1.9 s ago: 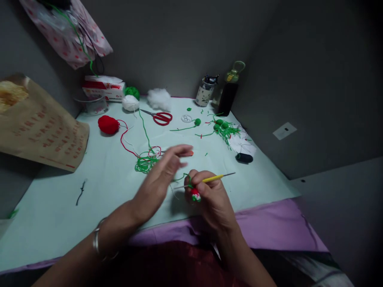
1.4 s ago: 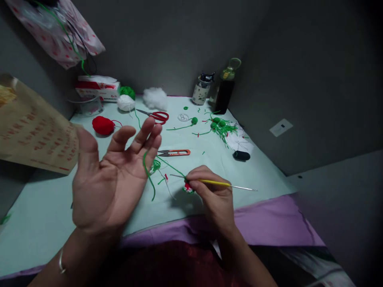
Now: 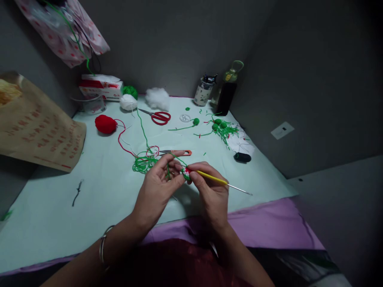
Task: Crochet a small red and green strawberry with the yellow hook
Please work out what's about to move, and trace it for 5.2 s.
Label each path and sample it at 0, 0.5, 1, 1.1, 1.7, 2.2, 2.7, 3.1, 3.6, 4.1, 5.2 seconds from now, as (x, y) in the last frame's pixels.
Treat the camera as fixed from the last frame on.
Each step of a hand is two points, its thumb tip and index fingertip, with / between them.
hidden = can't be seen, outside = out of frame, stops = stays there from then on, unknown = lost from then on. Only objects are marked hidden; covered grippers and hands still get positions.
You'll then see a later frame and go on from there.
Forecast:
yellow crochet hook: (214, 179) (213, 177) (212, 186) (214, 189) (209, 197) (218, 201) (215, 227) (224, 219) (226, 209) (230, 188) (205, 214)
small red and green crocheted strawberry: (187, 174) (186, 176) (185, 175) (186, 175) (185, 177) (182, 174) (179, 170) (180, 171) (181, 172) (181, 173) (185, 175)
left hand: (189, 172)/(186, 153) (180, 173)/(184, 159) (182, 171)/(183, 157) (185, 173)/(184, 158) (184, 175)/(187, 160) (185, 175)/(183, 156) (174, 173)/(172, 150) (176, 172)/(177, 153) (179, 174)/(178, 156) (182, 174)/(180, 157) (185, 176)/(181, 153)
right hand: (190, 172)/(189, 168) (188, 171)/(186, 170) (188, 175)/(186, 173) (190, 176)/(187, 174) (188, 181)/(186, 175) (192, 180)/(186, 175) (190, 194)/(183, 186) (193, 192)/(185, 184) (193, 188)/(182, 183) (195, 183)/(184, 182) (187, 186)/(178, 178)

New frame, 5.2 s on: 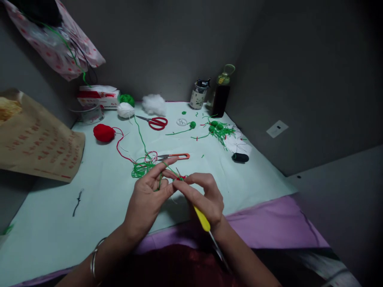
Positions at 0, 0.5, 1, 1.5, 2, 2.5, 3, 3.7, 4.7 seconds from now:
yellow crochet hook: (201, 217) (209, 213) (217, 217) (220, 206) (225, 196) (225, 191) (222, 184) (217, 180) (198, 212)
left hand: (181, 180)/(176, 158) (180, 179)/(182, 162) (177, 180)/(178, 156) (168, 181)/(177, 164) (183, 180)/(182, 159) (181, 183)/(180, 160) (180, 185)/(182, 165) (181, 185)/(182, 168) (183, 181)/(184, 165)
right hand: (183, 190)/(173, 183) (188, 197)/(178, 188) (195, 200)/(182, 192) (196, 196)/(187, 191) (202, 190)/(193, 186) (203, 187)/(195, 184) (205, 182)/(198, 180) (206, 177)/(201, 180) (187, 191)/(179, 182)

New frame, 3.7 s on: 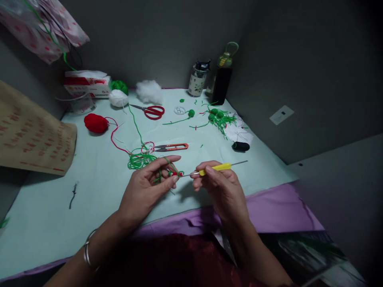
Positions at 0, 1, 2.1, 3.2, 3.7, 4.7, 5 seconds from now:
yellow crochet hook: (216, 169) (196, 203) (194, 195) (215, 164) (214, 160) (198, 205) (220, 183)
left hand: (179, 175)/(179, 158) (180, 171)/(181, 155) (181, 167)/(180, 151) (171, 160)/(174, 151) (147, 151)/(159, 149) (180, 165)/(166, 142) (178, 165)/(166, 140)
right hand: (204, 167)/(199, 170) (184, 182)/(175, 172) (184, 175)/(174, 169) (198, 163)/(191, 162) (203, 158)/(196, 161) (184, 181)/(174, 174) (194, 174)/(185, 169)

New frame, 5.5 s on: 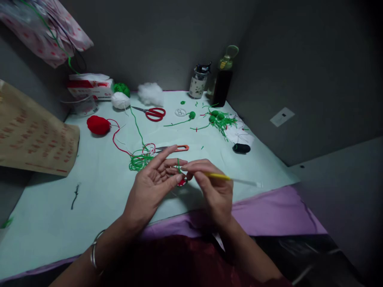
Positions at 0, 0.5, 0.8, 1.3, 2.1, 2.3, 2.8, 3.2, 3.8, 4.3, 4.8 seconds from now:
yellow crochet hook: (217, 176) (220, 173) (218, 175) (194, 210) (225, 178) (226, 169) (216, 184) (227, 105) (173, 128) (179, 122) (169, 130)
small red and green crocheted strawberry: (182, 181) (186, 178) (174, 169) (173, 172) (171, 177) (170, 180) (176, 183) (164, 161) (154, 145) (155, 142) (157, 141)
left hand: (183, 172)/(177, 146) (182, 174)/(176, 166) (182, 169)/(176, 152) (180, 166)/(173, 146) (178, 167)/(175, 148) (177, 170)/(177, 152) (184, 169)/(181, 153) (174, 151)/(173, 146) (160, 143)/(158, 148) (158, 141)/(159, 139) (157, 141)/(154, 140)
right hand: (197, 172)/(190, 170) (199, 168)/(192, 167) (198, 172)/(189, 170) (181, 183)/(170, 175) (202, 172)/(194, 168) (209, 166)/(202, 166) (191, 170)/(183, 166) (212, 110)/(201, 106) (161, 130)/(164, 143) (168, 123)/(168, 135) (157, 136)/(167, 144)

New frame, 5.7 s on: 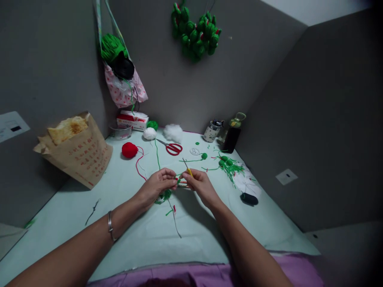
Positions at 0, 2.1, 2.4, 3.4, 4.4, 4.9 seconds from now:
yellow crochet hook: (190, 172) (159, 167) (142, 173) (174, 161) (194, 172) (196, 173)
red yarn strand: (138, 172) (139, 174) (137, 169) (154, 159) (145, 167) (143, 168)
left hand: (180, 181)/(176, 176) (164, 272)/(188, 276) (136, 144)/(140, 145) (144, 149)/(143, 151) (186, 162)/(183, 163) (178, 173)/(182, 177)
right hand: (183, 173)/(183, 180) (158, 172)/(155, 173) (143, 177)/(143, 177) (171, 168)/(166, 164) (182, 175)/(184, 181) (181, 176)/(181, 177)

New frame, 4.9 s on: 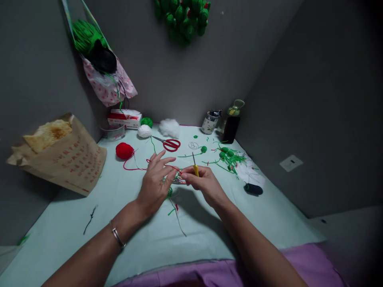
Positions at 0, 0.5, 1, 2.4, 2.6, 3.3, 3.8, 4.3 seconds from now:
yellow crochet hook: (196, 170) (194, 165) (195, 166) (196, 170) (199, 169) (211, 172) (200, 191) (210, 174)
left hand: (176, 171)/(181, 175) (177, 167)/(178, 169) (178, 170)/(178, 173) (184, 178)/(184, 182) (186, 179)/(185, 182) (176, 168)/(176, 171) (180, 171)/(180, 175) (182, 171)/(181, 175)
right hand: (180, 175)/(180, 176) (185, 170)/(186, 174) (185, 170)/(183, 175) (182, 172)/(184, 175) (183, 169)/(186, 172) (195, 170)/(190, 170) (187, 179)/(179, 173) (194, 173)/(188, 173)

